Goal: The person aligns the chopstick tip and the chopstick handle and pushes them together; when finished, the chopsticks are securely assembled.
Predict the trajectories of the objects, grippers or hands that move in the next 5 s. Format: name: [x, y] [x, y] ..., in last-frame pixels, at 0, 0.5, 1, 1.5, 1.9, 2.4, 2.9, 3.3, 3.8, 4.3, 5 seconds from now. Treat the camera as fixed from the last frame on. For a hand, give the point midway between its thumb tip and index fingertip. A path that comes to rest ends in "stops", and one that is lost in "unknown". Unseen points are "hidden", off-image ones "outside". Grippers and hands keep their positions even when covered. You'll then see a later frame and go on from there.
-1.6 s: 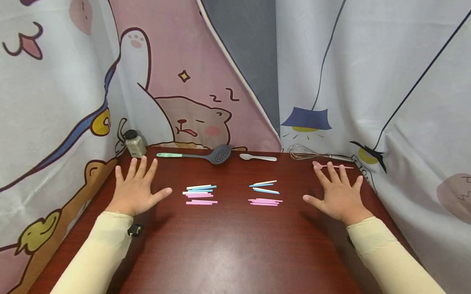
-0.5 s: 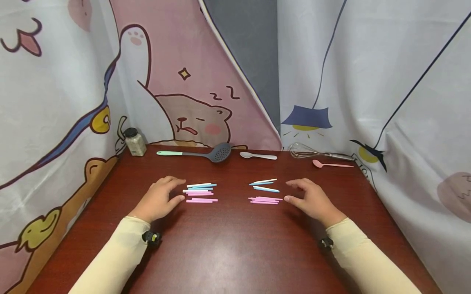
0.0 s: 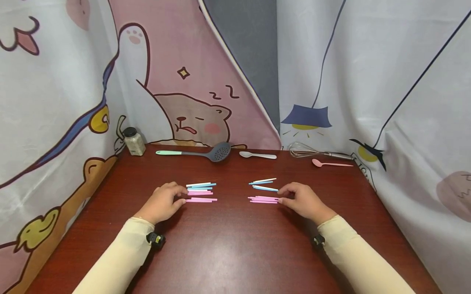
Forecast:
pink chopstick handle: [199, 201] [199, 201] [199, 201] [199, 203] [201, 201] [217, 195] [223, 192] stops
pink chopstick tip: [263, 202] [263, 202] [263, 203] [264, 205] [263, 198] [258, 196] [255, 193] stops
left hand: [191, 198] [190, 201] [191, 202] [191, 205] [192, 204] [208, 197] [214, 196] stops
right hand: [285, 198] [280, 205] [280, 206] [281, 206] [280, 204] [276, 202] [274, 198] [272, 198] [273, 197] [273, 198] [270, 195]

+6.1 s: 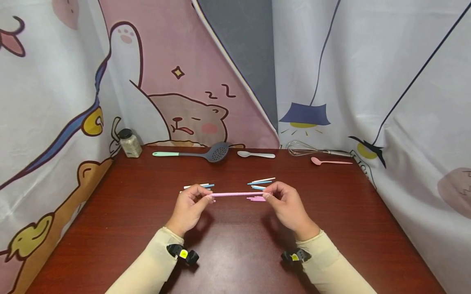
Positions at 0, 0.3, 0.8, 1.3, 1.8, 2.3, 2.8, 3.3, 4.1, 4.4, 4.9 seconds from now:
pink chopstick handle: [226, 194] [225, 195] [212, 185] [191, 177] [172, 177] [168, 181] [167, 185] [165, 188] stops
pink chopstick tip: [254, 194] [253, 194] [239, 182] [216, 171] [194, 169] [189, 175] stops
pink chopstick handle: [213, 201] [213, 201] [213, 201] [213, 201] [213, 201] [213, 201] [213, 201] [213, 201] [201, 201] [199, 203] [211, 198]
left hand: [217, 197] [216, 196] [202, 188] [182, 182] [164, 182] [161, 184] [160, 189] [160, 193] [197, 202] [197, 204] [209, 201]
right hand: [269, 194] [268, 195] [278, 193] [281, 203] [281, 203] [282, 206] [283, 210] [284, 211] [280, 209] [277, 208] [274, 205]

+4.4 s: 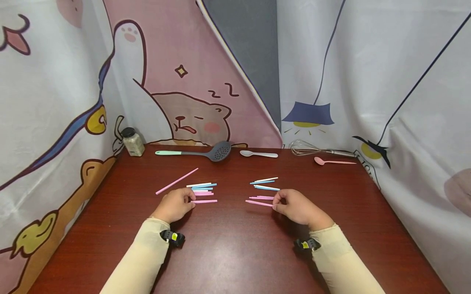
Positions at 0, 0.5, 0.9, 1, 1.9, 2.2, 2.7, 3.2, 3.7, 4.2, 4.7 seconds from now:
pink chopstick handle: [204, 202] [218, 197] [225, 199] [225, 199] [227, 199] [226, 199] [226, 193] [227, 192] [227, 193] [223, 190] [179, 172]
pink chopstick tip: [260, 203] [256, 199] [254, 200] [255, 200] [256, 201] [255, 201] [255, 192] [255, 191] [255, 193] [252, 188] [200, 164]
left hand: [199, 203] [212, 201] [218, 202] [219, 202] [217, 201] [218, 200] [217, 194] [217, 195] [217, 195] [211, 191] [172, 178]
right hand: [280, 207] [277, 205] [276, 205] [276, 205] [278, 204] [276, 203] [273, 194] [272, 193] [273, 194] [273, 191] [280, 188]

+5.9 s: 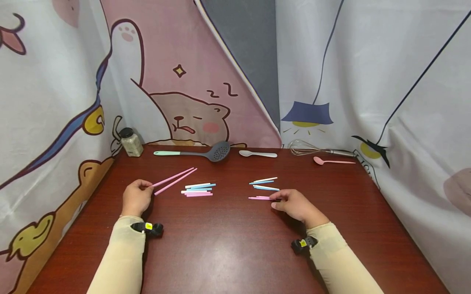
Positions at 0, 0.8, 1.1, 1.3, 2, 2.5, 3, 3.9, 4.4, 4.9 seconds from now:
pink chopstick handle: [199, 195] [199, 195] [199, 195] [199, 195] [201, 196] [200, 197] [207, 196] [223, 196] [224, 197] [227, 194]
pink chopstick tip: [261, 198] [262, 199] [263, 201] [264, 202] [261, 213] [262, 212] [255, 202] [252, 197] [253, 199] [255, 194]
left hand: [156, 186] [178, 185] [197, 194] [198, 196] [197, 197] [195, 200] [201, 199] [215, 198] [215, 197] [216, 195]
right hand: [276, 203] [276, 205] [277, 208] [278, 210] [280, 215] [280, 215] [275, 207] [271, 203] [271, 202] [269, 196]

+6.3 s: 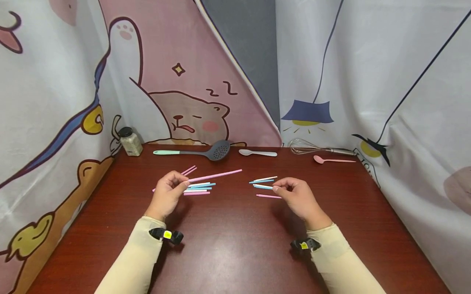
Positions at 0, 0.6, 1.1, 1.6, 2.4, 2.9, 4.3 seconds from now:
pink chopstick handle: [202, 178] [171, 172] [161, 177] [163, 179] stops
pink chopstick tip: [230, 172] [194, 164] [182, 169] stops
pink chopstick handle: [197, 194] [197, 194] [197, 194] [197, 194] [197, 194] [198, 194] [228, 199]
pink chopstick tip: [269, 196] [269, 196] [269, 197] [270, 198] [270, 204] [269, 207] [258, 201]
left hand: [193, 182] [163, 177] [153, 181] [154, 182] [190, 192] [192, 196] [219, 202]
right hand: [279, 188] [285, 196] [285, 199] [285, 203] [287, 208] [287, 209] [276, 204]

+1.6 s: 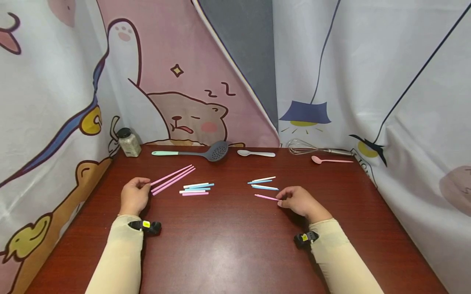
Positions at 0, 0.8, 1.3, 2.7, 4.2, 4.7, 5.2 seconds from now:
pink chopstick handle: [195, 194] [195, 194] [196, 194] [226, 199] [225, 193] stops
pink chopstick tip: [268, 198] [268, 204] [267, 206] [256, 200] [254, 191] stops
left hand: [153, 183] [189, 192] [191, 196] [217, 202] [216, 195] stops
right hand: [283, 203] [285, 208] [285, 209] [275, 204] [272, 194] stops

